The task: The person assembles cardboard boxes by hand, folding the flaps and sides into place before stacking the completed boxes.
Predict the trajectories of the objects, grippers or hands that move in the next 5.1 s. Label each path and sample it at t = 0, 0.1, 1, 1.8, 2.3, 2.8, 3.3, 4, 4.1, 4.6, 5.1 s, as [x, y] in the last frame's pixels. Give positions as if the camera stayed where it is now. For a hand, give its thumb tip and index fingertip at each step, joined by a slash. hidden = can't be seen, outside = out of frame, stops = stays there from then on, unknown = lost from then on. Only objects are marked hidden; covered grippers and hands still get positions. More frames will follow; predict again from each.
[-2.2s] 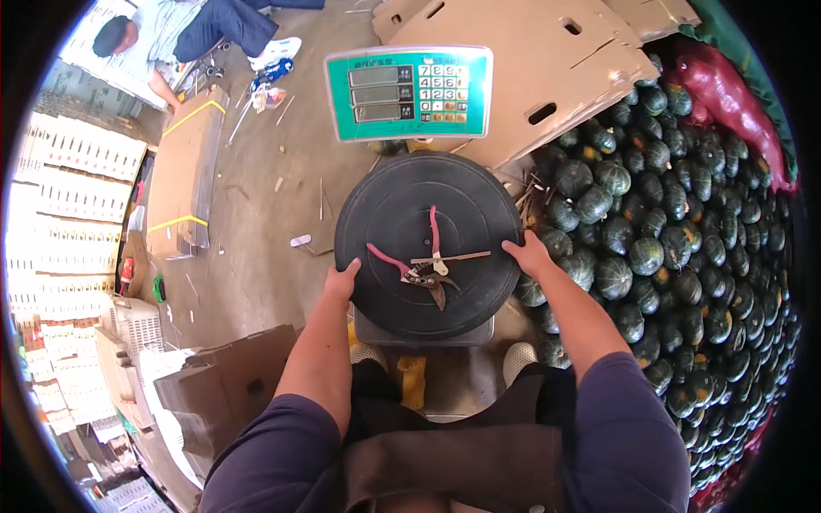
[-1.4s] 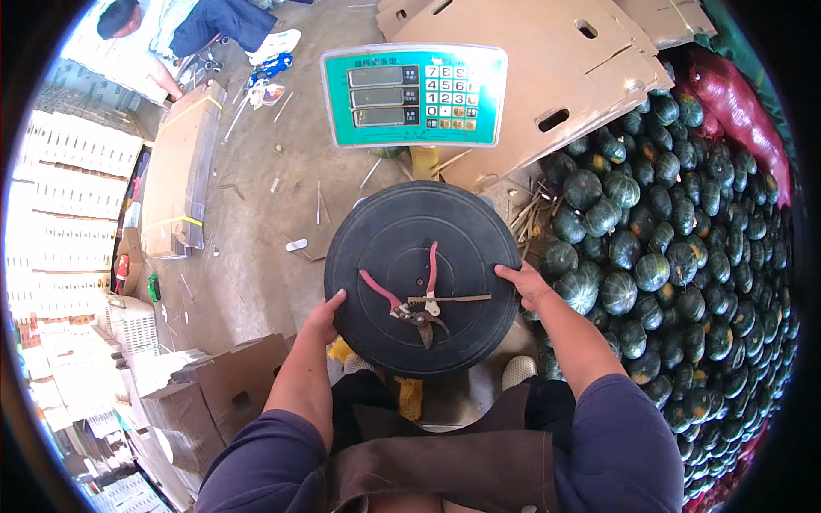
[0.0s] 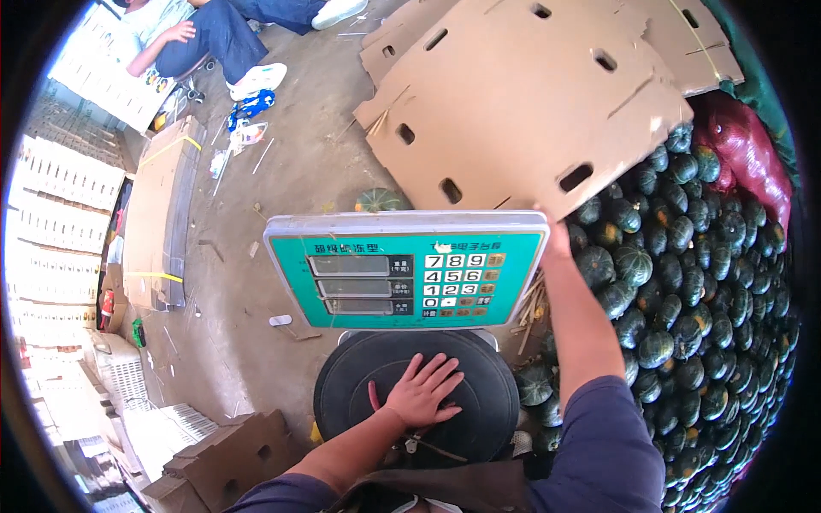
round black plastic lid: [416, 398] [416, 398] [410, 398] [415, 362] stops
platform scale with green keypad: [407, 269] [407, 269] [407, 269] [400, 208] [404, 198] [400, 206] [392, 220] [403, 211] stops
pink-handled pruning shears: [400, 439] [400, 439] [400, 439] [400, 439] [400, 439] [400, 439] [400, 439] [414, 399] [458, 408] [700, 369] [653, 460]
large flat cardboard sheet: [520, 109] [504, 95] [575, 134] stops
green squash: [380, 203] [380, 203] hidden hidden hidden hidden hidden hidden hidden [387, 374] hidden
left hand: [457, 408]/[458, 375] [457, 409]/[459, 376] [328, 397]/[319, 388] [332, 359]/[331, 353] [335, 369]/[305, 348] [372, 351]/[358, 330] [356, 254]/[346, 241] [350, 235]/[342, 225] [339, 241]/[331, 231] [370, 383]/[411, 349] outside
right hand: [533, 206]/[537, 203] [541, 183]/[544, 185] [491, 395]/[489, 381] [499, 354]/[499, 340] [514, 201]/[513, 186] [510, 182]/[519, 170] [524, 212]/[521, 201] [467, 412]/[462, 405] [518, 422]/[521, 415] [686, 401]/[679, 406] [638, 468]/[636, 465]

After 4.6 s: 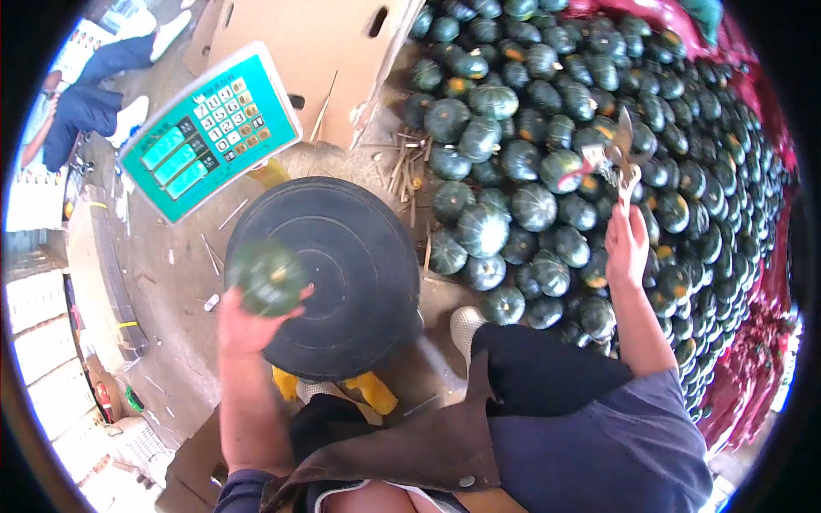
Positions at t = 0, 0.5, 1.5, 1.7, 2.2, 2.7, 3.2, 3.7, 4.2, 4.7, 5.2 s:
pink-handled pruning shears: [613, 164] [623, 288] [641, 361] stops
large stack of cardboard blanks: [199, 468] [199, 468] outside outside outside outside outside outside outside hidden hidden
left hand: [237, 280]/[275, 246] outside/[199, 477] outside outside outside outside outside outside outside outside unknown
right hand: [620, 208]/[616, 218] [615, 307]/[614, 306] [581, 380]/[584, 356] [560, 399]/[565, 379] [585, 372]/[584, 355] [552, 409]/[553, 399] [583, 398]/[582, 388] [592, 389]/[589, 376] [589, 386]/[587, 374] [585, 399]/[586, 391] [386, 491]/[360, 422]

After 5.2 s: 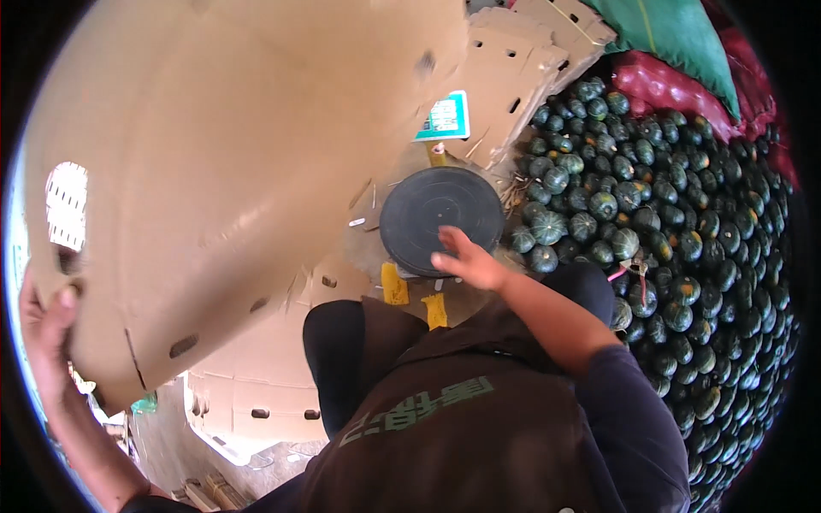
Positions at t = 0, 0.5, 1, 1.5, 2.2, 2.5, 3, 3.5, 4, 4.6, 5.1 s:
small stack of cardboard blanks: [237, 192] [408, 222] [463, 343] [459, 305] [435, 312] [444, 392] stops
fold-up cardboard box: hidden [421, 220] [468, 334] [463, 296] [445, 301] [439, 290] [431, 276] [435, 306] [433, 306] [451, 299] [446, 296]
left hand: [65, 291]/[59, 250] [182, 184]/[205, 172] [316, 305]/[331, 311] [336, 348]/[337, 339] [323, 391]/[320, 372] [300, 354]/[301, 332] [295, 280]/[295, 269] [340, 376]/[372, 339] [332, 293]/[324, 268] [401, 380]/[402, 368] [399, 385]/[389, 368]
right hand: [438, 257]/[444, 232] [650, 164]/[634, 162] [638, 298]/[631, 305] [608, 273]/[610, 280] [618, 341]/[618, 304] [630, 273]/[626, 257] [622, 209]/[610, 205] [597, 334]/[547, 319] [549, 289]/[552, 242] [513, 361]/[524, 348] [507, 369]/[518, 357]

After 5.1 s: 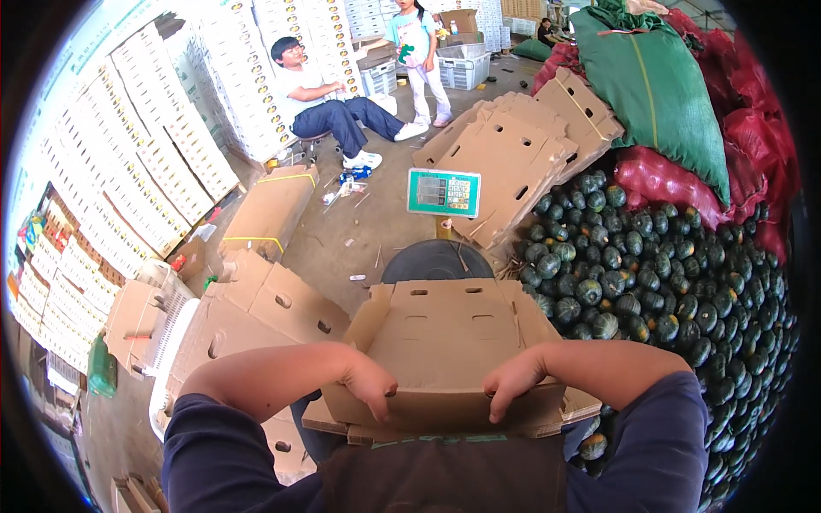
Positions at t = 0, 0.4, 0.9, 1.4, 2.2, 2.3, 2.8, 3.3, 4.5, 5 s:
small stack of cardboard blanks: [449, 433] [449, 433] [449, 433] [449, 433] [449, 433] [449, 433] [449, 433] [449, 433] [449, 433] [474, 341]
fold-up cardboard box: [446, 353] [453, 351] [470, 207] [513, 195] [475, 377] [470, 374] [453, 371] [442, 346] [493, 346] [626, 332]
left hand: [392, 423]/[382, 408] [379, 421]/[370, 406] [380, 322]/[392, 309] [328, 287]/[330, 268] [351, 368]/[331, 350] [349, 386]/[328, 367] [324, 387]/[310, 365] [317, 407]/[336, 383] [353, 376]/[357, 354] [343, 414]/[346, 370]
right hand: [492, 420]/[500, 414] [517, 352]/[502, 359] [569, 246]/[530, 237] [631, 240]/[601, 223] [642, 358]/[602, 337] [643, 397]/[603, 371] [570, 393]/[584, 377] [591, 415]/[572, 391] [494, 408]/[487, 397] [613, 380]/[618, 368]

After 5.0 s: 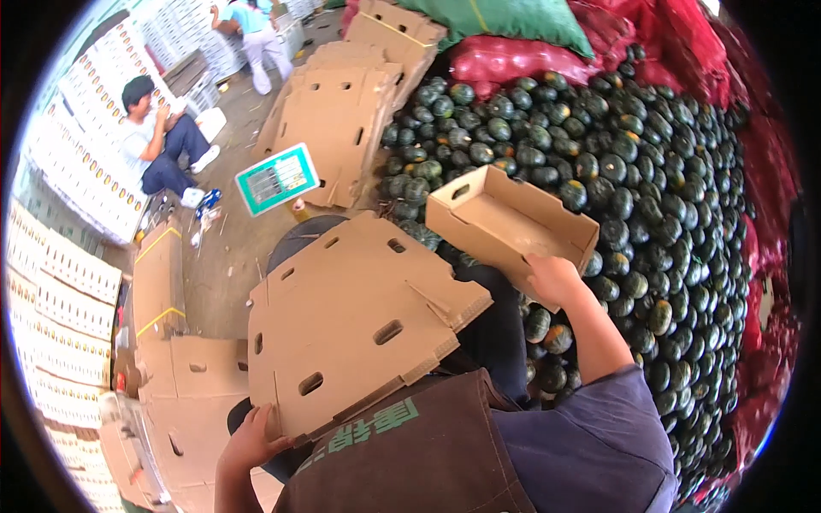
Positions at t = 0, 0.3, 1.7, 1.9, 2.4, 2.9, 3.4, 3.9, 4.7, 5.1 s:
small stack of cardboard blanks: [353, 321] [354, 321] hidden hidden [299, 271] stops
fold-up cardboard box: [512, 231] [503, 224] [369, 166] stops
fold-up cardboard box: [353, 317] [353, 317] [341, 353] [340, 348] [336, 342] [334, 331] [246, 236] [261, 199] [348, 354] [341, 349]
left hand: [294, 446]/[272, 405] [290, 447]/[262, 409] [190, 382]/[181, 369] [269, 435]/[278, 416] [240, 395]/[228, 373] [335, 435]/[325, 419] [290, 392]/[280, 358] [229, 361]/[227, 338] [275, 423]/[265, 405] [246, 397]/[241, 378]
right hand: [531, 278]/[531, 263] [521, 276]/[518, 263] [446, 221]/[441, 207] [453, 331]/[416, 333] [413, 303]/[403, 260] [416, 376]/[425, 363] [404, 205]/[366, 230] [425, 172]/[383, 170] [436, 322]/[432, 308] [432, 288]/[419, 246]

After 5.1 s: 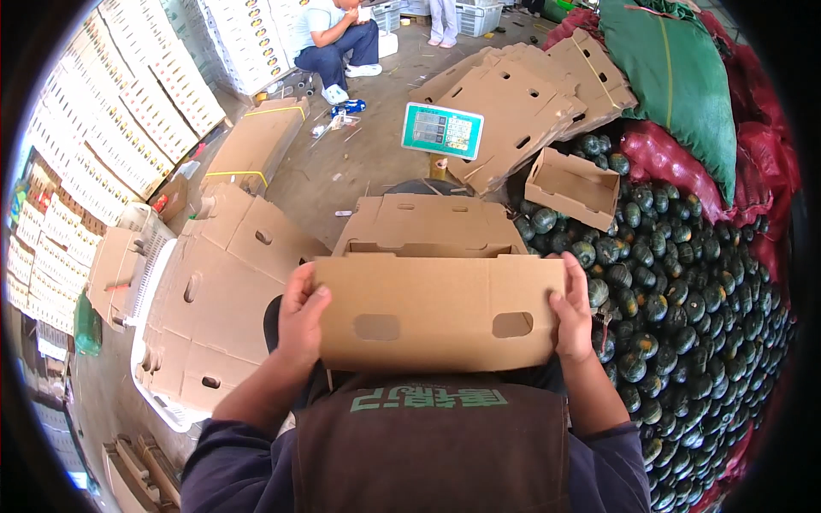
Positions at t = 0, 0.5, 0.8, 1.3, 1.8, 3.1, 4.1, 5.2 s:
fold-up cardboard box: [436, 308] [434, 308] [456, 295] [572, 175] stops
fold-up cardboard box: [430, 223] [430, 223] [430, 223] [438, 274] [447, 258] [432, 287] [418, 164] [445, 304]
left hand: [322, 296]/[327, 276] [380, 379]/[382, 355] [370, 339]/[379, 302] [321, 347]/[314, 298] [245, 283]/[242, 256] [357, 311]/[359, 289] [338, 261]/[367, 254] [327, 348]/[347, 323]
right hand: [555, 306]/[560, 267] [491, 384]/[494, 372] [543, 339]/[531, 323] [560, 306]/[559, 286] [621, 285]/[618, 262] [505, 350]/[505, 311] [578, 209]/[548, 192] [545, 348]/[547, 333]

